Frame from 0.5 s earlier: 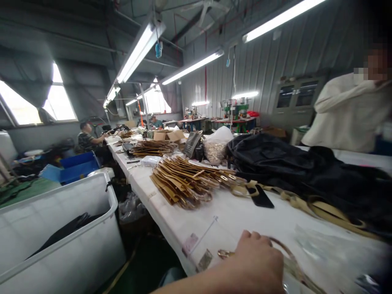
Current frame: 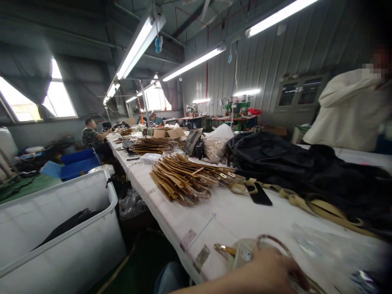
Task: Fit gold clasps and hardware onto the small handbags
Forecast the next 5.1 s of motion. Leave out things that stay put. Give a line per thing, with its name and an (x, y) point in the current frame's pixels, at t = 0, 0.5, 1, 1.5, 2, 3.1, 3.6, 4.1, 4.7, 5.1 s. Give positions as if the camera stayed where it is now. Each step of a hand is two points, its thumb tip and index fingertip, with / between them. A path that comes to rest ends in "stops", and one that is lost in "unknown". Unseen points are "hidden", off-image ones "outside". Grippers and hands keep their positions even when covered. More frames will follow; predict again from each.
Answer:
beige handbag with ring handle: (257, 279) outside outside outside outside outside outside outside outside outside
left hand: outside/(307, 289) outside/(309, 291) outside outside outside outside outside outside outside outside

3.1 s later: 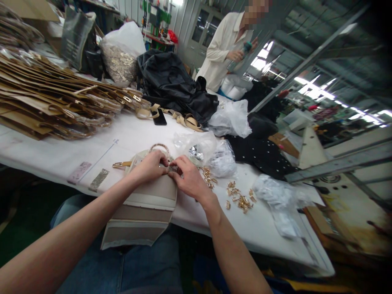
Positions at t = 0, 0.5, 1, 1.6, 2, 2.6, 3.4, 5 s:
beige handbag with ring handle: (143, 202) (144, 201) (144, 200) (146, 200) (148, 201) (154, 201) (143, 200) (139, 197)
small silver metal plate: (170, 167) (169, 169) (170, 167) (172, 168) (175, 170) (179, 171) (171, 170) hidden
black metal hand tool: hidden hidden hidden hidden (196, 176) (215, 188) (193, 162) (164, 157)
left hand: (165, 170)/(168, 167) (167, 170)/(169, 167) (167, 169)/(169, 167) (167, 168)/(169, 167) (171, 166)/(172, 166) (173, 167)/(173, 163) (164, 166)/(169, 163) (159, 166)/(162, 163)
right hand: (172, 172)/(168, 168) (172, 171)/(171, 167) (173, 172)/(170, 171) (175, 171)/(174, 166) (192, 176)/(197, 171) (218, 182)/(217, 175) (187, 144)/(184, 165) (166, 131)/(166, 152)

